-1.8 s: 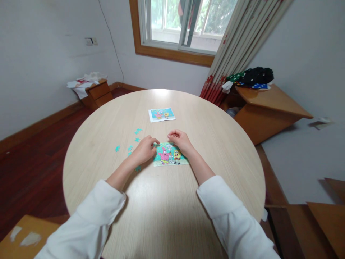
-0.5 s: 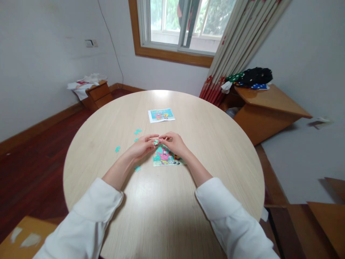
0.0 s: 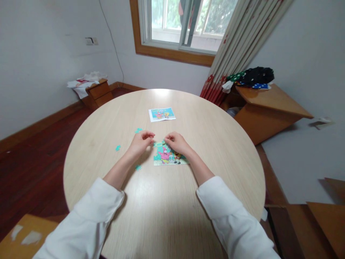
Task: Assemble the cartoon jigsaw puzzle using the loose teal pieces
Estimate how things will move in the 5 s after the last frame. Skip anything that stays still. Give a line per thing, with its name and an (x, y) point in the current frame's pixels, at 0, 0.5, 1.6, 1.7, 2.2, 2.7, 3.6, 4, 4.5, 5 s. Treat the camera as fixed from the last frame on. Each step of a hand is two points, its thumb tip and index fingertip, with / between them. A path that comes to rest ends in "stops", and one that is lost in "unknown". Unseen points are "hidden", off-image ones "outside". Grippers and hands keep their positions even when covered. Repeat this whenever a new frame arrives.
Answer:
left hand: (154, 140)/(155, 137) (164, 160)/(166, 155) stops

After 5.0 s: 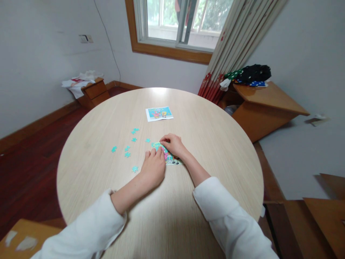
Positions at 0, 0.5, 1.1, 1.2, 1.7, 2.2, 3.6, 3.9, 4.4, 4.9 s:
partly assembled cartoon jigsaw puzzle: (169, 156) (172, 164) (173, 166) stops
teal puzzle piece: (160, 143) (164, 150) (165, 151) (165, 151) (167, 150) (165, 152) (165, 152) (166, 152) (165, 152) (166, 149)
left hand: (161, 162)/(164, 154) (163, 171)/(167, 161) (162, 174)/(167, 162) (163, 173)/(167, 162) (162, 153)/(164, 152) (162, 152)/(163, 156) (158, 152)/(158, 156) (159, 152)/(157, 155) (159, 154)/(159, 158) (159, 156)/(160, 160)
right hand: (161, 142)/(159, 143) (164, 148)/(162, 150) (164, 152)/(163, 150) (164, 153)/(163, 151) (166, 149)/(167, 149) (163, 149)/(163, 150) (165, 155)/(164, 152) (164, 156)/(164, 152) (163, 154)/(164, 153) (165, 148)/(164, 146)

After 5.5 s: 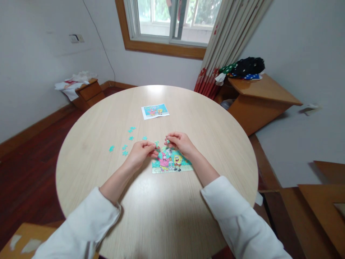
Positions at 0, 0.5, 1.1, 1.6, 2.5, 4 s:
teal puzzle piece: (167, 142) (160, 146) stops
teal puzzle piece: (157, 144) (157, 148) stops
left hand: (157, 146)/(155, 148) (159, 147)/(158, 151) (153, 152)/(152, 155) (153, 153)/(152, 156) (154, 153)/(155, 152) (154, 154)/(156, 153)
right hand: (165, 138)/(166, 138) (160, 144)/(158, 145) (162, 145)/(160, 148) stops

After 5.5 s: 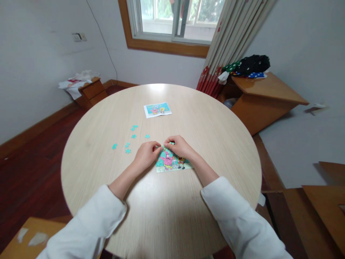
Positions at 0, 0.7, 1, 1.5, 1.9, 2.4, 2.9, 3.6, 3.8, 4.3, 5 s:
teal puzzle piece: (165, 145) (167, 139) (166, 141) (164, 142) (164, 143) (163, 143) (163, 145) (163, 146) (165, 141) (169, 140) (179, 145)
teal puzzle piece: (162, 147) (160, 143) (158, 141) (157, 141) (158, 141) (158, 141) (158, 141) (159, 141) (159, 142) (161, 144) (161, 147)
left hand: (161, 148)/(162, 150) (158, 144)/(158, 148) (156, 143)/(156, 146) (156, 142)/(155, 145) (156, 142)/(155, 145) (156, 142)/(155, 146) (156, 142)/(155, 145) (157, 141)/(156, 145) (158, 141)/(157, 145) (161, 143)/(161, 147) (161, 145)/(160, 149)
right hand: (165, 145)/(163, 148) (168, 136)/(164, 136) (165, 141)/(162, 137) (165, 145)/(161, 140) (164, 145)/(160, 142) (164, 145)/(159, 143) (164, 148)/(159, 144) (164, 148)/(160, 145) (166, 141)/(162, 141) (168, 140)/(167, 139) (178, 146)/(180, 146)

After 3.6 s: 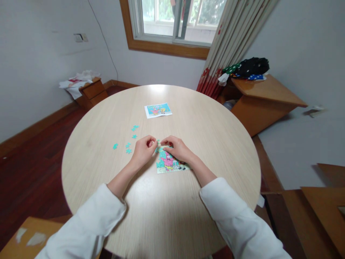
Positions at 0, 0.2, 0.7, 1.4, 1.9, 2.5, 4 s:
teal puzzle piece: (163, 146) (165, 142) (169, 141) (179, 146) (178, 146) (178, 147) (176, 148)
teal puzzle piece: (158, 142) (159, 142) (161, 145) (161, 147) (161, 147) (158, 147) (157, 150)
left hand: (157, 141)/(156, 145) (158, 141)/(157, 145) (160, 144)/(161, 147) (160, 145)/(160, 149) (161, 146)/(160, 150) (158, 143)/(156, 148) (85, 130)/(81, 138)
right hand: (164, 148)/(160, 145) (165, 142)/(162, 141) (168, 141)/(167, 140) (177, 147)/(179, 146) (177, 147)/(178, 147) (178, 145)/(181, 144) (223, 130)/(229, 136)

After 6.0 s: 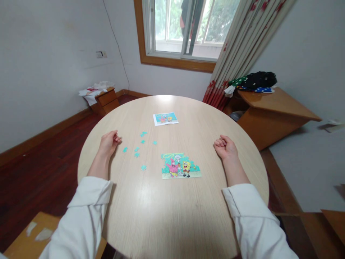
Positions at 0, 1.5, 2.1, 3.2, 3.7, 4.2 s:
teal puzzle piece: (143, 168) (144, 164) (164, 148) (185, 147) stops
left hand: (119, 131)/(113, 135) (147, 168)/(146, 167) (167, 151)/(165, 146) (182, 168)/(180, 156) (182, 171)/(179, 156) (182, 171)/(179, 156)
right hand: (218, 134)/(228, 142) (205, 147)/(214, 152) (179, 163)/(180, 153) (186, 148)/(185, 146) (182, 149)/(181, 149) (184, 148)/(184, 146)

